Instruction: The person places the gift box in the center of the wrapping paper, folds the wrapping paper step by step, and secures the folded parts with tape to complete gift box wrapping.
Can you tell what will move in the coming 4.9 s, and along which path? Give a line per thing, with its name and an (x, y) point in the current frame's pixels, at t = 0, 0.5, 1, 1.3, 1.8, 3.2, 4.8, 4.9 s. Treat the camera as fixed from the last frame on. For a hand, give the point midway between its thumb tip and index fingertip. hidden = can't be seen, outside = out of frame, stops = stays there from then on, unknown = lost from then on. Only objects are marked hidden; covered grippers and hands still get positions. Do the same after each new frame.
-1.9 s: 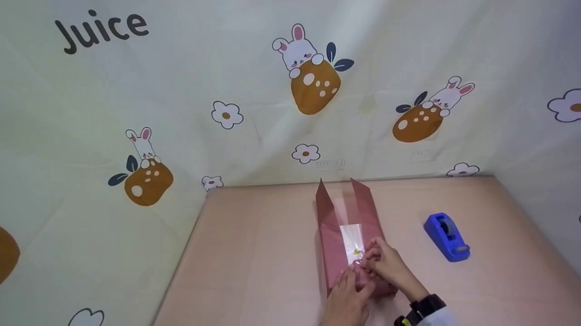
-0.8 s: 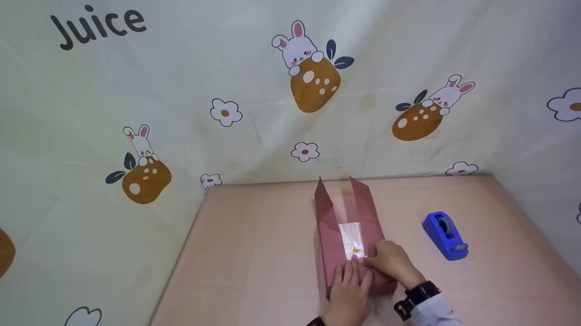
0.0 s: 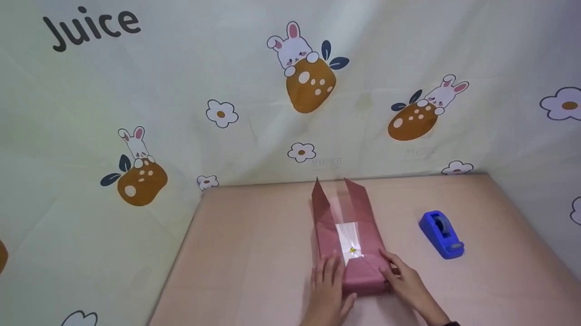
gift box in pink wrapping paper: (350, 250) (342, 257) (326, 256) (324, 242) (336, 231) (352, 232) stops
left hand: (344, 279) (316, 297) (299, 268) (278, 242) (306, 234) (370, 266) (364, 277) (349, 253)
right hand: (375, 260) (353, 292) (336, 312) (360, 300) (388, 279) (375, 243) (386, 242) (385, 238)

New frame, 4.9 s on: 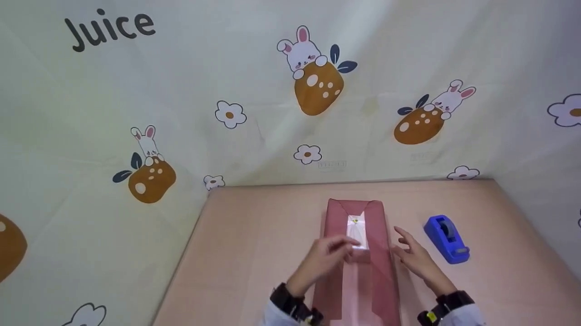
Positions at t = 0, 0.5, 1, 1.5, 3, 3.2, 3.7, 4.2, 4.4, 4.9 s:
gift box in pink wrapping paper: (357, 235) (357, 234) (359, 240) (362, 245) (362, 250) stops
left hand: (354, 254) (327, 237) (331, 246) (333, 251) (327, 292) (327, 290) (327, 283) (332, 288) (333, 289) (343, 290)
right hand: (390, 241) (379, 246) (379, 255) (387, 258) (389, 294) (390, 294) (389, 291) (390, 295) (387, 297) (365, 294)

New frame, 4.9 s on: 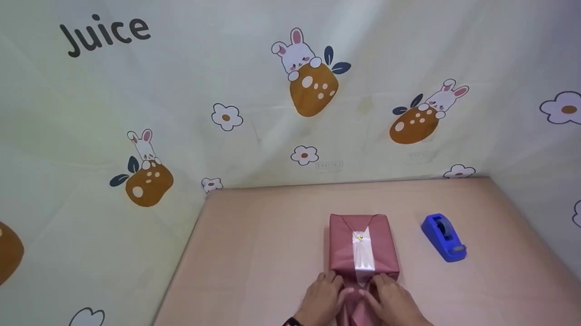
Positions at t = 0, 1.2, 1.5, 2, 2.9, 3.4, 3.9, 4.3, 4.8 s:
gift box in pink wrapping paper: (363, 250) (364, 247) (364, 246) (363, 232) (364, 230) (363, 234) (365, 249) stops
left hand: (342, 290) (353, 308) (351, 296) (338, 257) (340, 248) (349, 254) (351, 275) (347, 273) (337, 266)
right hand: (363, 293) (372, 301) (375, 289) (378, 260) (384, 255) (384, 254) (379, 277) (380, 275) (384, 269)

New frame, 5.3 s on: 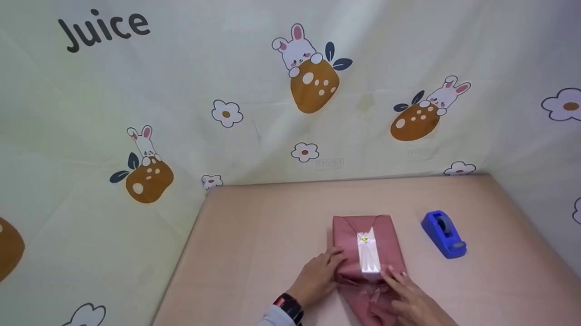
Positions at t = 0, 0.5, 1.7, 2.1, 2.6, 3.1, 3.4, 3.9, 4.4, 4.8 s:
left hand: (339, 270) (341, 272) (339, 270) (352, 273) (352, 262) (353, 257) (365, 267) (373, 277) (369, 269) (368, 279)
right hand: (385, 318) (380, 324) (385, 276) (378, 269) (379, 258) (377, 254) (374, 253) (371, 241) (373, 235) (369, 245)

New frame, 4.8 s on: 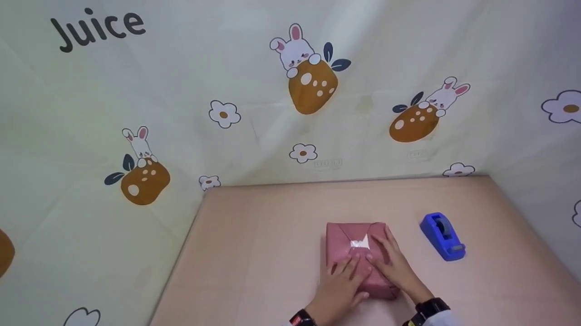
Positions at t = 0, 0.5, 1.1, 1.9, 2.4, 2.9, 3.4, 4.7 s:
right hand: (367, 248) (361, 262) (359, 259) (392, 246) (451, 246) (452, 247) (459, 242) (458, 263)

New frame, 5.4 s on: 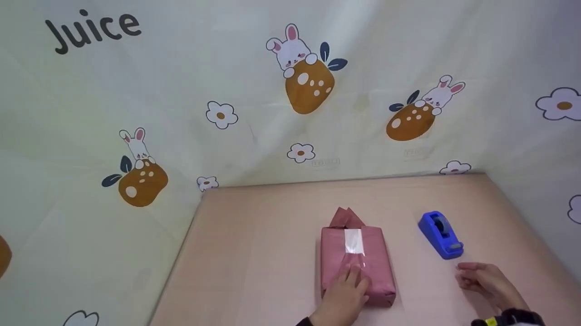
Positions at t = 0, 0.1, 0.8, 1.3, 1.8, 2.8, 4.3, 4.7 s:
piece of clear tape: (455, 268) (450, 271) (350, 254) (351, 254) (356, 255) (352, 251) hidden hidden
left hand: (364, 291) (364, 291) (362, 288) (366, 283) (359, 264) unknown
right hand: (455, 270) (448, 270) (356, 253) (350, 255) (361, 258) (349, 261) (358, 236) (359, 239)

